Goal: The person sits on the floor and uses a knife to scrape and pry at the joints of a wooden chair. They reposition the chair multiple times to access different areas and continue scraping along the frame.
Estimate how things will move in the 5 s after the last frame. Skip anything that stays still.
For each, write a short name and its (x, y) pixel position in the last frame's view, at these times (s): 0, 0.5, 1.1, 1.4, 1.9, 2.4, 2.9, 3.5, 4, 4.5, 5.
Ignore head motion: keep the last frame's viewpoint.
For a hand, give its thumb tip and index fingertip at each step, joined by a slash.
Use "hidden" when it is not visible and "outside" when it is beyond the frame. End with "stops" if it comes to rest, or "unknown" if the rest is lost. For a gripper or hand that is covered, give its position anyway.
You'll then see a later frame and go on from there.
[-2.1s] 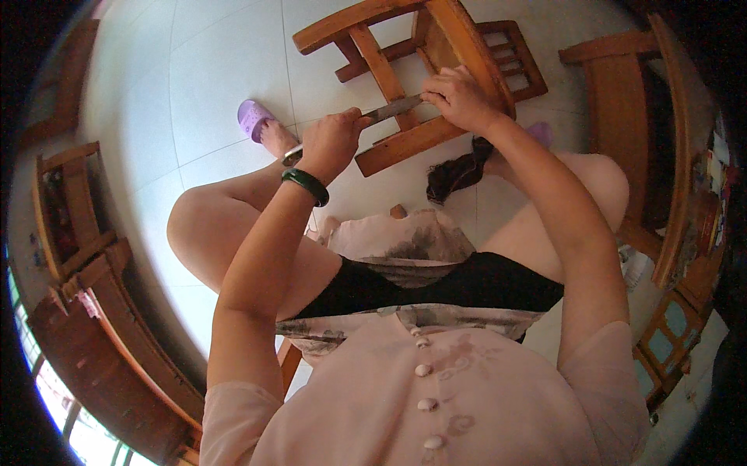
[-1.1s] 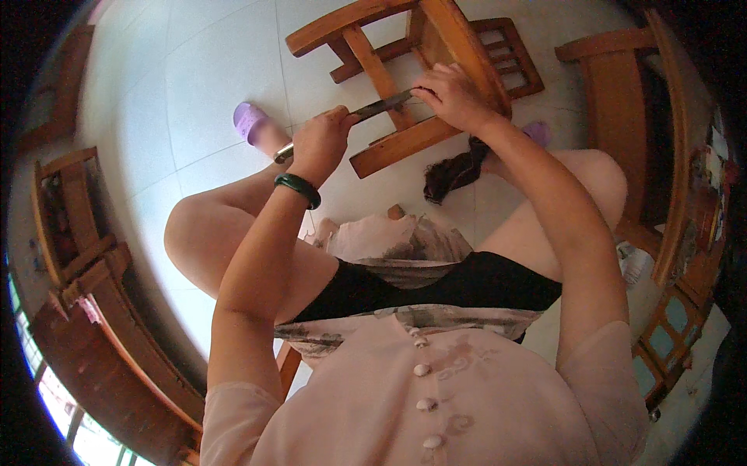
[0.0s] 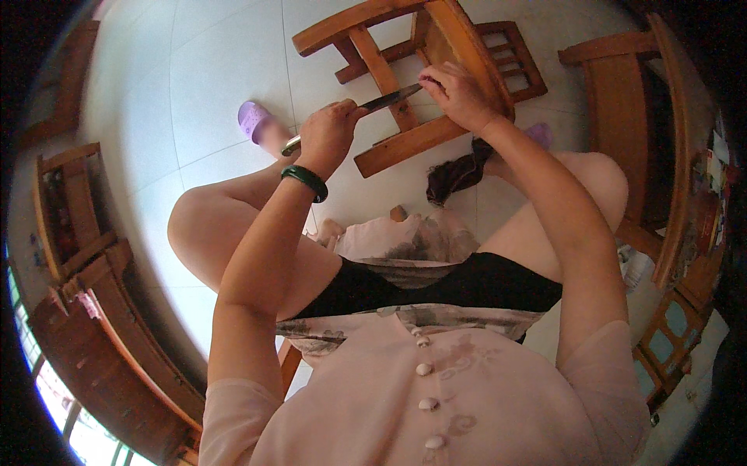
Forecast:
steel knife: (356, 113) (350, 118) (345, 124) (341, 118) (338, 117) (337, 113) (338, 112) (346, 120) (346, 120) (345, 114) (343, 124)
left hand: (360, 110)/(351, 113) (356, 116)/(348, 124) (350, 119)/(342, 125) (347, 115)/(337, 123) (353, 116)/(337, 124) (360, 109)/(339, 115) (360, 109)/(337, 119) (366, 116)/(344, 125) (364, 116)/(341, 126) (364, 113)/(343, 123) (360, 120)/(339, 131)
right hand: (424, 81)/(425, 77) (424, 79)/(425, 76) (425, 78)/(426, 74) (417, 92)/(420, 88) (414, 100)/(419, 96) (418, 99)/(424, 96) (415, 96)/(421, 94) (418, 100)/(424, 98) (418, 101)/(424, 99) (419, 96)/(424, 95) (413, 100)/(419, 98)

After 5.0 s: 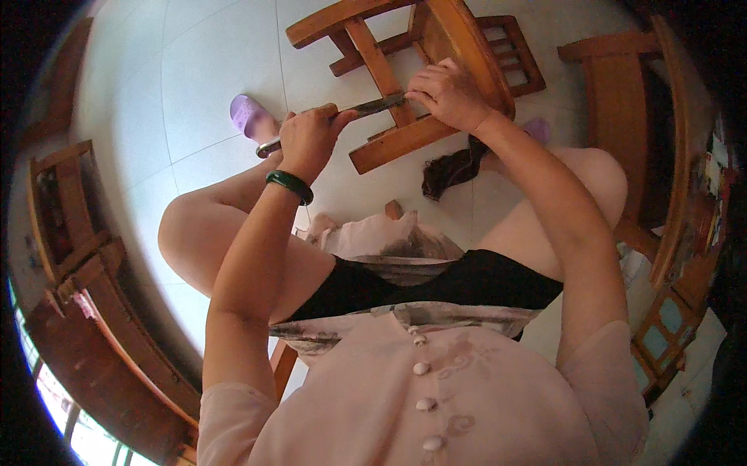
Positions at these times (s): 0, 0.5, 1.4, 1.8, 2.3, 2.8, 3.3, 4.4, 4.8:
steel knife: (336, 118) (336, 117) (344, 123) (344, 120) (347, 117) (340, 122) (370, 74) (427, 98) (433, 105)
left hand: (354, 113)/(332, 125) (355, 114)/(332, 127) (359, 117)/(338, 130) (362, 116)/(342, 126) (364, 113)/(341, 124) (355, 117)/(333, 130) (359, 61)/(382, 71) (386, 96)/(376, 85) (361, 74)/(367, 89)
right hand: (409, 94)/(416, 91) (409, 93)/(417, 90) (411, 92)/(418, 89) (416, 96)/(423, 94) (418, 91)/(423, 89) (409, 91)/(414, 87) (379, 113)/(377, 79) (448, 117)/(450, 99) (459, 115)/(456, 97)

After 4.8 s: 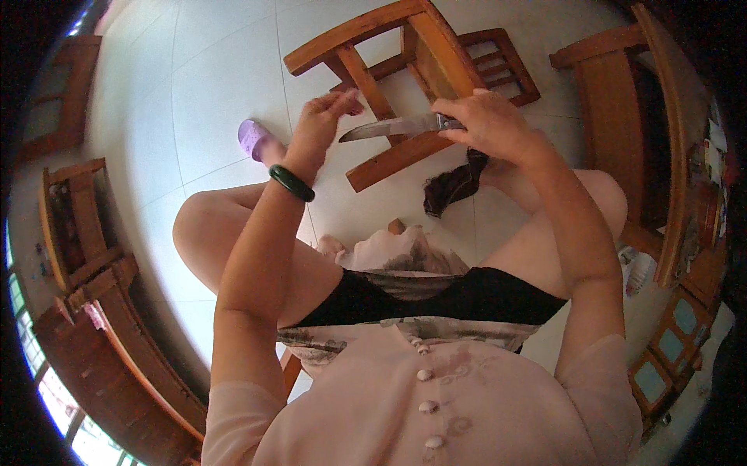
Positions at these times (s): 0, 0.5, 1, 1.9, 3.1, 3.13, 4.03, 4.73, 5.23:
steel knife: (423, 123) (444, 108) (436, 99) (440, 97) (444, 97) (443, 95) (444, 99) (444, 97) (441, 92)
left hand: (355, 98)/(361, 111) (377, 122)/(377, 112) (379, 113)/(384, 107) (385, 113)/(385, 110) (383, 118)/(386, 116) (382, 114)/(386, 111) (383, 121)/(386, 120) (380, 115)/(382, 114) (378, 112)/(381, 109)
right hand: (448, 130)/(444, 114) (456, 105)/(464, 101) (439, 95)/(450, 92) (444, 94)/(456, 93) (444, 96)/(457, 93) (443, 95)/(456, 92) (443, 97)/(458, 95) (441, 96)/(455, 94) (442, 93)/(452, 90)

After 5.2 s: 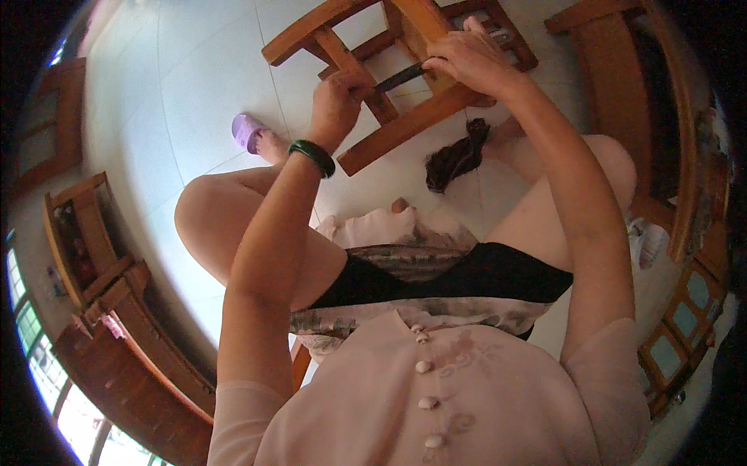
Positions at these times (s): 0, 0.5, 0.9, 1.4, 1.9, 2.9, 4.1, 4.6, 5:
left hand: (365, 93)/(368, 89) (365, 93)/(369, 90) (371, 95)/(374, 94) (362, 98)/(363, 95) (365, 104)/(364, 101) (366, 102)/(369, 101) (361, 95)/(372, 89) (363, 104)/(373, 96) (346, 80)/(344, 78)

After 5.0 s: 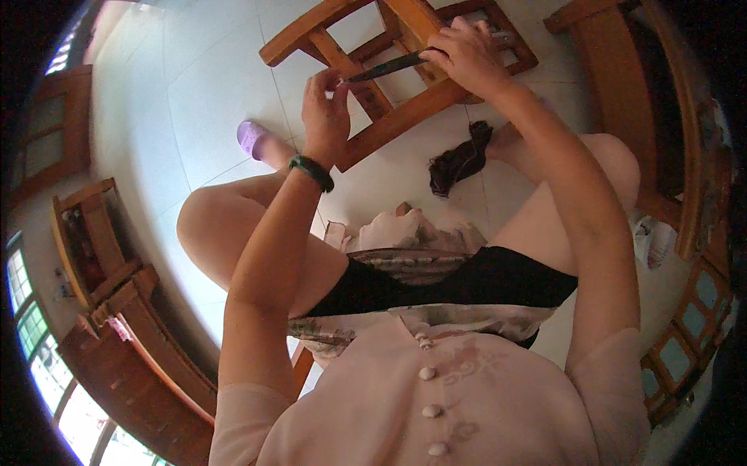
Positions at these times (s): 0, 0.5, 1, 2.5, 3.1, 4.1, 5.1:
steel knife: (427, 55) (431, 62) (435, 64) (442, 77) (443, 73) (405, 44) (323, 120)
left hand: (344, 84)/(342, 82) (342, 107)/(347, 104) (363, 98)/(362, 96) (371, 140)/(368, 126) (379, 133)/(372, 135) (350, 96)/(357, 89) (327, 113)/(326, 117)
right hand: (424, 55)/(435, 49) (430, 58)/(440, 50) (432, 63)/(442, 52) (441, 72)/(458, 66) (439, 71)/(455, 64) (418, 49)/(421, 53) (389, 71)/(384, 63)

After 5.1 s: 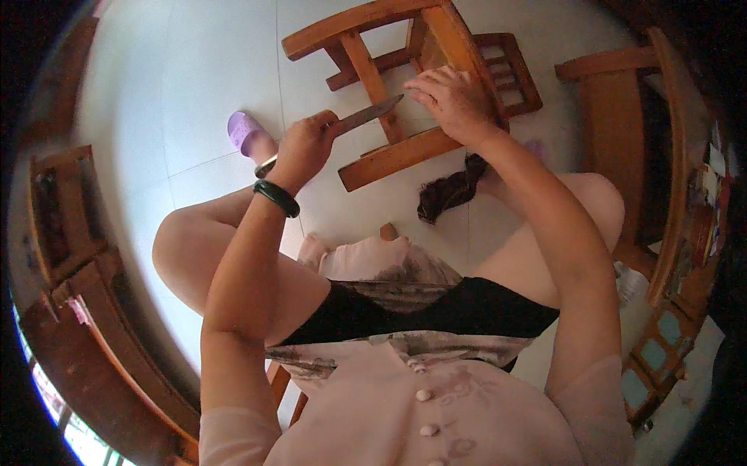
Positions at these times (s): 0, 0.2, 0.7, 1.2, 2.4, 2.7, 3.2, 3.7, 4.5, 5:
steel knife: (333, 130) (328, 129) (319, 118) (318, 109) (318, 118) (316, 114) (320, 116) (319, 118) (319, 127) (320, 124)
left hand: (339, 124)/(336, 127) (338, 126)/(335, 126) (329, 113)/(327, 117) (323, 108)/(333, 110) (321, 115)/(333, 117) (322, 112)/(335, 113) (324, 113)/(335, 115) (325, 117)/(333, 118) (324, 122)/(329, 123) (322, 123)/(330, 120)
right hand: (414, 94)/(410, 84) (410, 104)/(409, 98) (404, 108)/(406, 105) (414, 112)/(407, 109) (413, 112)/(409, 110) (410, 113)/(408, 110) (414, 108)/(411, 107) (410, 110)/(413, 107) stops

